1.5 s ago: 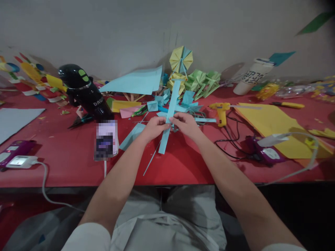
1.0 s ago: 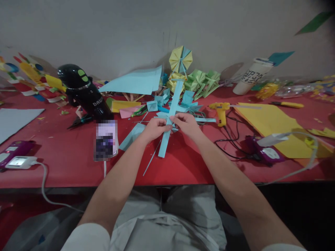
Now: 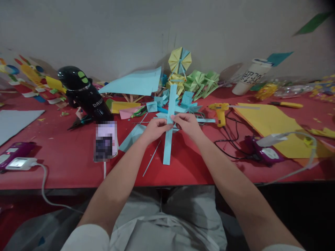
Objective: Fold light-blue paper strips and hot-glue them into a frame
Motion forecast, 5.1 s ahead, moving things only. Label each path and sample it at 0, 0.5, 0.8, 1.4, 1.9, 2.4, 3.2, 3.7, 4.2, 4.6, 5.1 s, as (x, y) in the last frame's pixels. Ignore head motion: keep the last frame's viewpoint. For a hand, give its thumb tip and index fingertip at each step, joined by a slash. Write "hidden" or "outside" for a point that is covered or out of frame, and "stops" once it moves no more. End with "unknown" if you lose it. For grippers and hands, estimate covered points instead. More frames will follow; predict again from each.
light-blue paper strip: (170, 123) (170, 127) (171, 130) (172, 134) (168, 137) (168, 141) (167, 147) (165, 150) (164, 152) (168, 154) (165, 155)

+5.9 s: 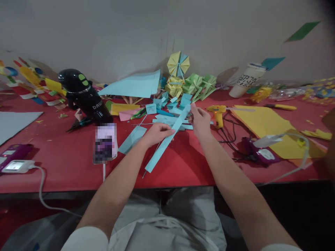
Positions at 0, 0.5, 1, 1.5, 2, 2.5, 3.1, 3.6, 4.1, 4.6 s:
light-blue paper strip: (169, 137) (172, 126) (177, 116) (184, 110) (188, 102) (189, 102) (187, 102) (186, 104) (185, 105) (183, 107)
left hand: (178, 131)/(172, 136) (176, 130)/(172, 134) (173, 127)/(172, 133) (172, 130)/(174, 132) (175, 128)/(174, 132) (173, 128)/(173, 131) (174, 123)/(174, 127) (176, 128)/(174, 129) stops
right hand: (190, 102)/(189, 113) (175, 111)/(180, 123) (175, 113)/(178, 123) (180, 108)/(183, 120) (173, 114)/(179, 124) (176, 111)/(179, 122) (176, 112)/(176, 121) (176, 113)/(175, 114) stops

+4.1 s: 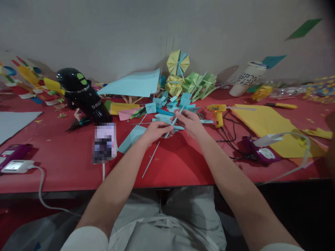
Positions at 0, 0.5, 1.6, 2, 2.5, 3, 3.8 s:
light-blue paper strip: (185, 104) (183, 106) (180, 112) (179, 115) (178, 117) (176, 121) (174, 126)

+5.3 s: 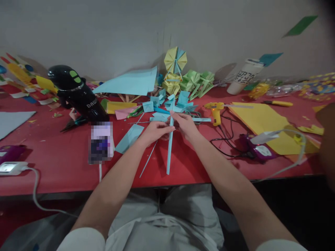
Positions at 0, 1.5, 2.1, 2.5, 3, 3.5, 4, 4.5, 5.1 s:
light-blue paper strip: (171, 138) (169, 152) (168, 143) (167, 134) (174, 123) (179, 115) (190, 108) (186, 97) (185, 106)
left hand: (176, 128)/(172, 132) (178, 131)/(172, 134) (176, 125)/(174, 129) (177, 126)/(174, 130) (174, 129)/(176, 132) (174, 129)/(175, 131) (172, 128)/(173, 132) (169, 123)/(171, 126) (172, 126)/(172, 130)
right hand: (169, 111)/(170, 119) (169, 112)/(170, 120) (171, 112)/(177, 120) (173, 110)/(180, 120) (186, 100)/(187, 112) (181, 105)/(186, 114) (190, 100)/(192, 111) (168, 118)/(173, 124) (182, 103)/(184, 115)

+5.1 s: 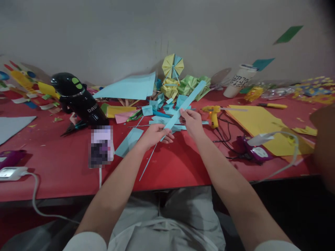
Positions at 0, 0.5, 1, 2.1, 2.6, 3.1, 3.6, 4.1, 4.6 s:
light-blue paper strip: (183, 109) (184, 125) (179, 128) (172, 120) (168, 121) (168, 119) (168, 119) (168, 119) (186, 119)
left hand: (171, 130)/(171, 133) (175, 143)/(173, 146) (175, 140)/(172, 142) (173, 131)/(170, 137) (171, 129)/(167, 134) (171, 129)/(167, 133) (170, 129)/(168, 133) (172, 128)/(167, 134) (148, 116)/(148, 116)
right hand: (180, 107)/(182, 118) (200, 99)/(199, 110) (194, 101)/(194, 113) (170, 116)/(177, 125) (168, 117)/(171, 125) (167, 120)/(171, 127) (167, 120)/(171, 127) (167, 119)/(171, 126) (184, 120)/(184, 122)

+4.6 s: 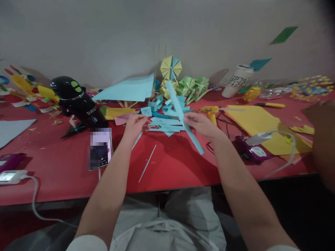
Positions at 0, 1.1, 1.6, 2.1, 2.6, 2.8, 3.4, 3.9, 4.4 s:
light-blue paper strip: (183, 120) (179, 145) (174, 142) (166, 139) stops
light-blue paper strip: (169, 121) (164, 115) (163, 138) (161, 138) (159, 134) (159, 129) (158, 127) (164, 131) (158, 122)
left hand: (147, 118)/(147, 118) (162, 143)/(165, 143) (157, 132)/(158, 134) (147, 133)/(143, 130) (147, 121)/(140, 115) (153, 120)/(147, 114) (151, 118)/(149, 118) (164, 129)/(164, 126) (166, 129)/(165, 125)
right hand: (182, 120)/(182, 123) (176, 119)/(175, 118) (182, 144)/(180, 142) (171, 148)/(170, 145) (172, 147)/(173, 143) (170, 142)/(172, 139) (179, 149)/(164, 138) (168, 143)/(161, 139) (167, 143)/(165, 146)

